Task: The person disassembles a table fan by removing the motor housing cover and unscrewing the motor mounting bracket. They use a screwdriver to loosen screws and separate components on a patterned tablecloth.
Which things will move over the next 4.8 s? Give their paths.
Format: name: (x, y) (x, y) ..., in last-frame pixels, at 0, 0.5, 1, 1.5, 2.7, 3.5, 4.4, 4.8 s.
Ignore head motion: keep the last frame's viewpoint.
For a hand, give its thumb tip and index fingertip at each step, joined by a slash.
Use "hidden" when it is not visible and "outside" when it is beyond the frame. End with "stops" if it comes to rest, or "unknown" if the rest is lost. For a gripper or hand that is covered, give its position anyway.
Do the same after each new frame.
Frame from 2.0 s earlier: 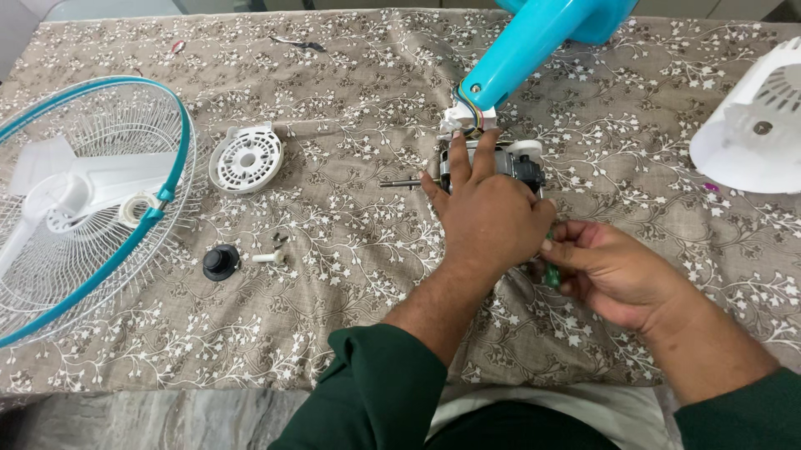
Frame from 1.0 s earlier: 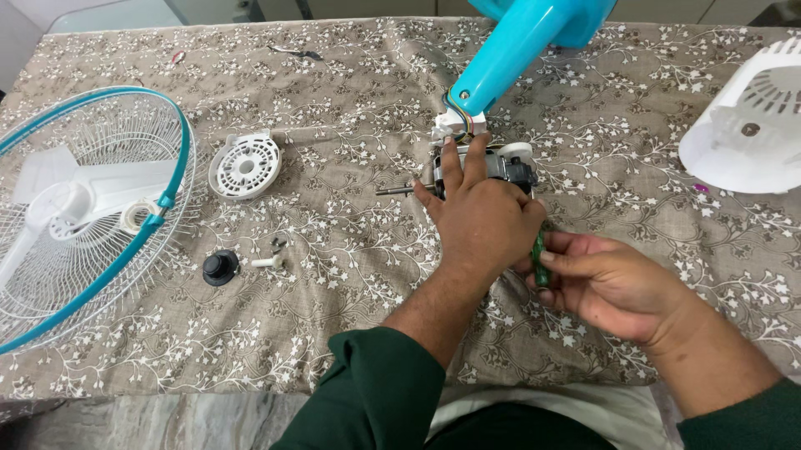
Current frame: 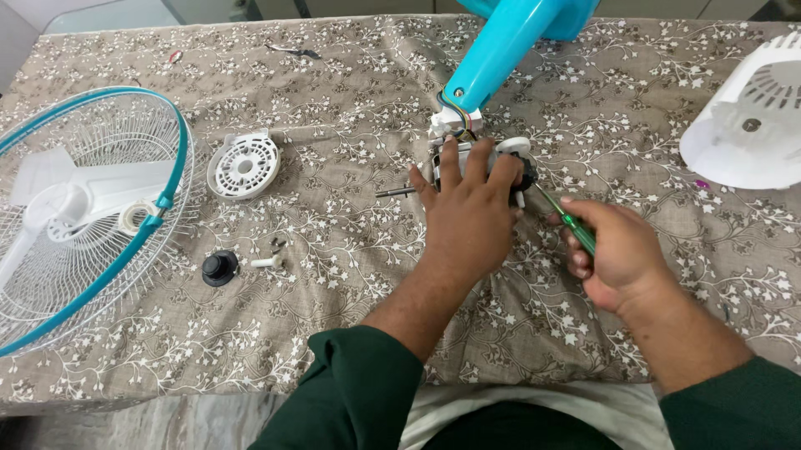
green-handled screwdriver: (569, 222) (559, 205) (546, 214) (547, 229) (554, 215) (550, 202) (519, 260) (516, 259)
left hand: (516, 213)/(511, 167) (492, 191)/(523, 150) (495, 196)/(519, 155) (483, 217)/(519, 169) (475, 220)/(518, 175) (480, 223)/(517, 178) (506, 209)/(514, 173) (509, 208)/(515, 173)
right hand: (566, 199)/(556, 217) (565, 211)/(575, 213) (546, 221)/(552, 223) (544, 237)/(553, 234) (569, 227)/(565, 216) (568, 209)/(570, 205) (525, 245)/(508, 248) (523, 243)/(506, 245)

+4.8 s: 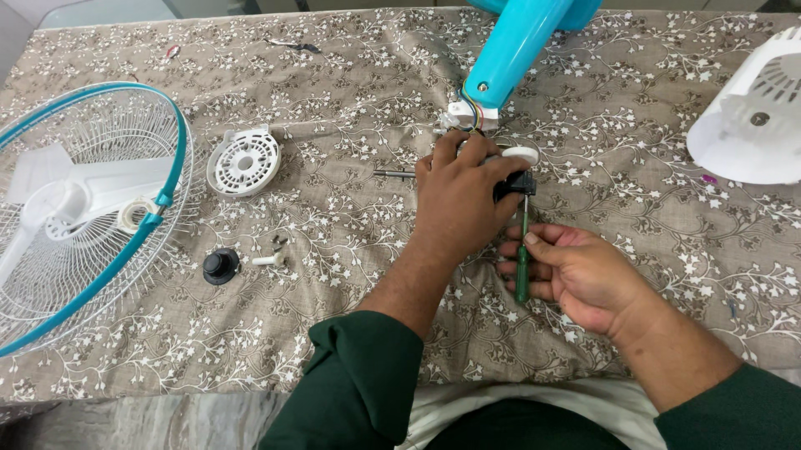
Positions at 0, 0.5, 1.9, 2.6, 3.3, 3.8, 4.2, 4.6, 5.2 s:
left hand: (517, 201)/(524, 165) (515, 201)/(524, 163) (531, 224)/(509, 207) (515, 218)/(511, 212) (521, 217)/(513, 211) (524, 211)/(510, 205) (532, 216)/(517, 210) stops
right hand: (530, 236)/(513, 238) (529, 233)/(513, 233) (517, 237)/(511, 230) (513, 257)/(506, 238) (516, 253)/(510, 235) (527, 247)/(508, 236) (528, 251)/(525, 241) (542, 246)/(523, 244) (537, 243)/(525, 236)

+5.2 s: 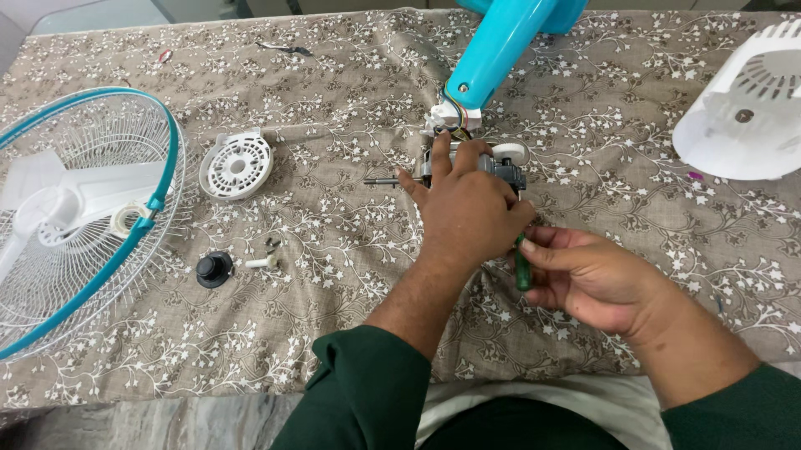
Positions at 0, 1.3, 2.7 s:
green-handled screwdriver: (521, 247) (479, 264) (301, 210)
left hand: (520, 211)/(508, 207) (460, 234)/(456, 218) (494, 242)/(411, 179)
right hand: (529, 244)/(516, 236) (491, 283)/(472, 262) (535, 169)/(523, 152)

